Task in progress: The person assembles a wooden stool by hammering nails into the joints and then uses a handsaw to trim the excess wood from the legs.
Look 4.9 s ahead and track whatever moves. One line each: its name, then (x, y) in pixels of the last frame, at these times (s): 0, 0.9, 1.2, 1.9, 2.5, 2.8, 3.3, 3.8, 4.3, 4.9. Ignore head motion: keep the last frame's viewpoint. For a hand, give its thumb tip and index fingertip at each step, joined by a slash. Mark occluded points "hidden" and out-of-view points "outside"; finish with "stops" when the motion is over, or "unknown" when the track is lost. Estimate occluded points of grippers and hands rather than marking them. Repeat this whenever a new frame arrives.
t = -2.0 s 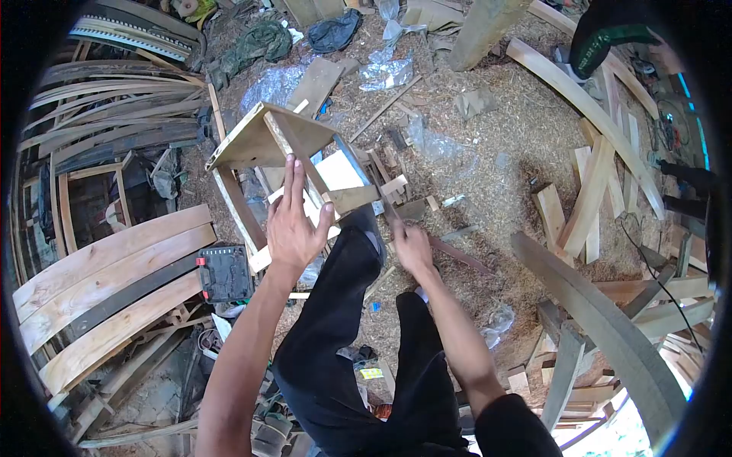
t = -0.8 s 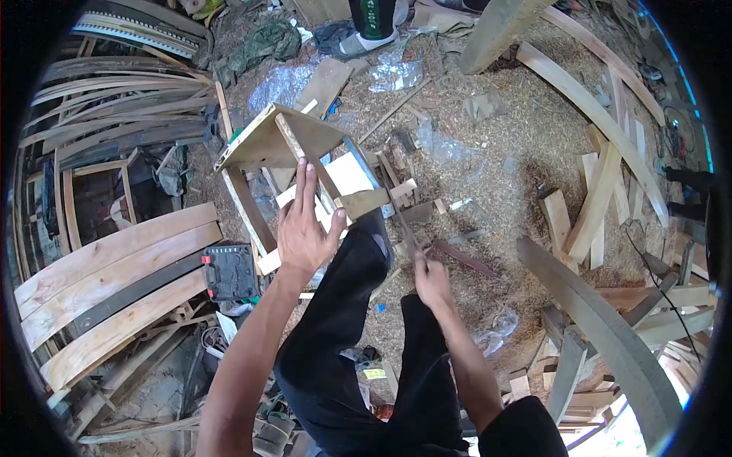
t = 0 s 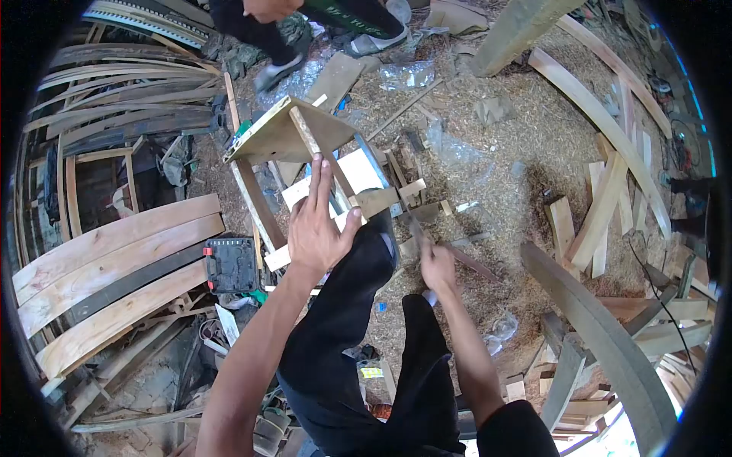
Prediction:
handsaw: (414, 225) (407, 210) (413, 229) (403, 204) (421, 248) (414, 233) (410, 215) (402, 202) (417, 239) (418, 239)
right hand: (424, 240)/(425, 256) (418, 221)/(417, 237) (424, 247)/(424, 262) (413, 219)/(414, 232) (434, 277)/(436, 294) (423, 256)/(423, 269) (416, 233)/(418, 252) (411, 209)/(412, 226) (426, 258)/(424, 274) (428, 253)/(427, 266)

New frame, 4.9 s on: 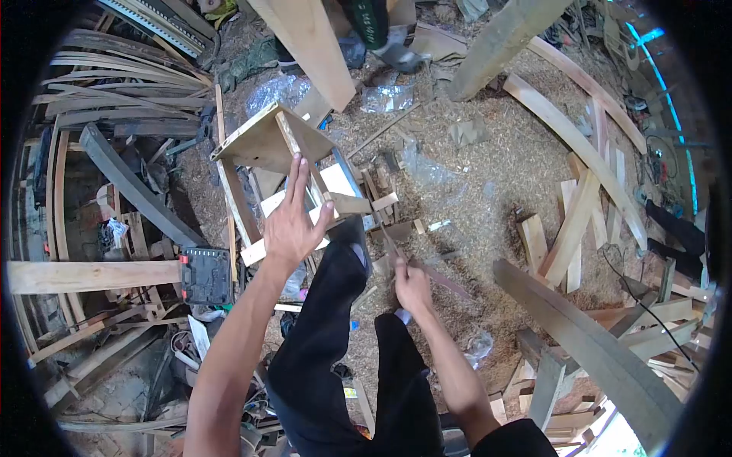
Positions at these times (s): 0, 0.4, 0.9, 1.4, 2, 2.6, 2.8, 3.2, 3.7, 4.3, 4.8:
handsaw: (389, 242) (375, 209) (378, 213) (385, 243) (390, 252) (386, 245) (385, 242) (383, 238) (376, 211) (376, 210) (378, 227)
right hand: (398, 255)/(398, 271) (382, 215)/(383, 230) (386, 220)/(387, 242) (394, 261)/(396, 280) (400, 268)/(399, 283) (394, 261)/(395, 273) (393, 262)/(396, 280) (390, 252)/(391, 266) (386, 222)/(387, 238) (384, 216)/(386, 233) (386, 238)/(387, 255)

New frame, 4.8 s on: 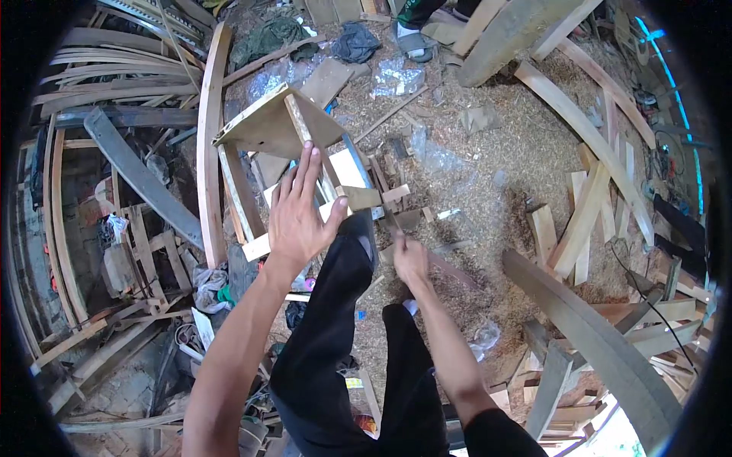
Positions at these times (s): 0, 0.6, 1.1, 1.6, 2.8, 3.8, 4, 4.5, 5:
handsaw: (390, 218) (387, 202) (403, 232) (403, 245) (402, 243) (388, 204) (395, 229) (387, 214) (388, 210)
wooden stool: (293, 163) (298, 163) (296, 161) (296, 163) (295, 167) (299, 166) (296, 164) (271, 174) (274, 171)
right hand: (399, 230)/(399, 248) (393, 211)/(395, 230) (415, 248)/(411, 265) (416, 264)/(412, 284) (413, 260)/(411, 276) (397, 211)/(397, 226) (404, 244)/(401, 254) (393, 222)/(394, 240) (393, 217)/(396, 232)

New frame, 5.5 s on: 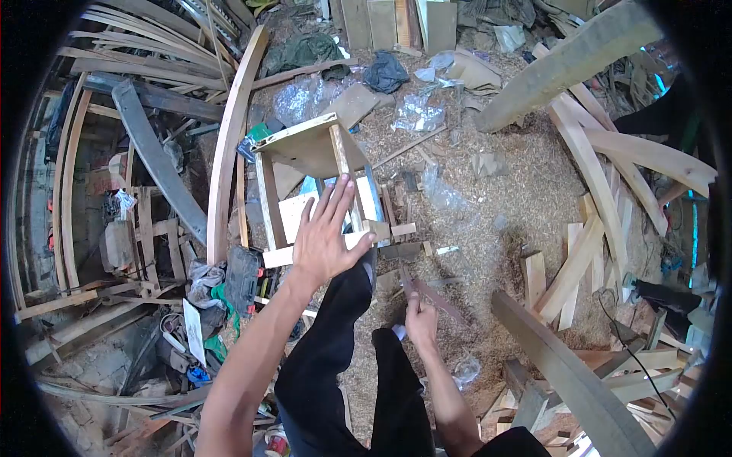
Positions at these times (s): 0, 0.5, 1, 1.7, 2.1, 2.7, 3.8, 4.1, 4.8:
handsaw: (405, 278) (404, 268) (395, 237) (395, 238) (400, 269) (403, 259) (419, 277) (402, 264) (396, 262)
wooden stool: (313, 190) (327, 193) (329, 189) (332, 187) (329, 184) (337, 199) (325, 187) (328, 191) (333, 188)
right hand: (413, 291)/(410, 308) (413, 284)/(409, 301) (401, 247)/(398, 262) (400, 246)/(397, 258) (402, 289)/(400, 299) (409, 273)/(403, 288) (430, 294)/(422, 315) (409, 283)/(406, 298) (399, 281)/(393, 298)

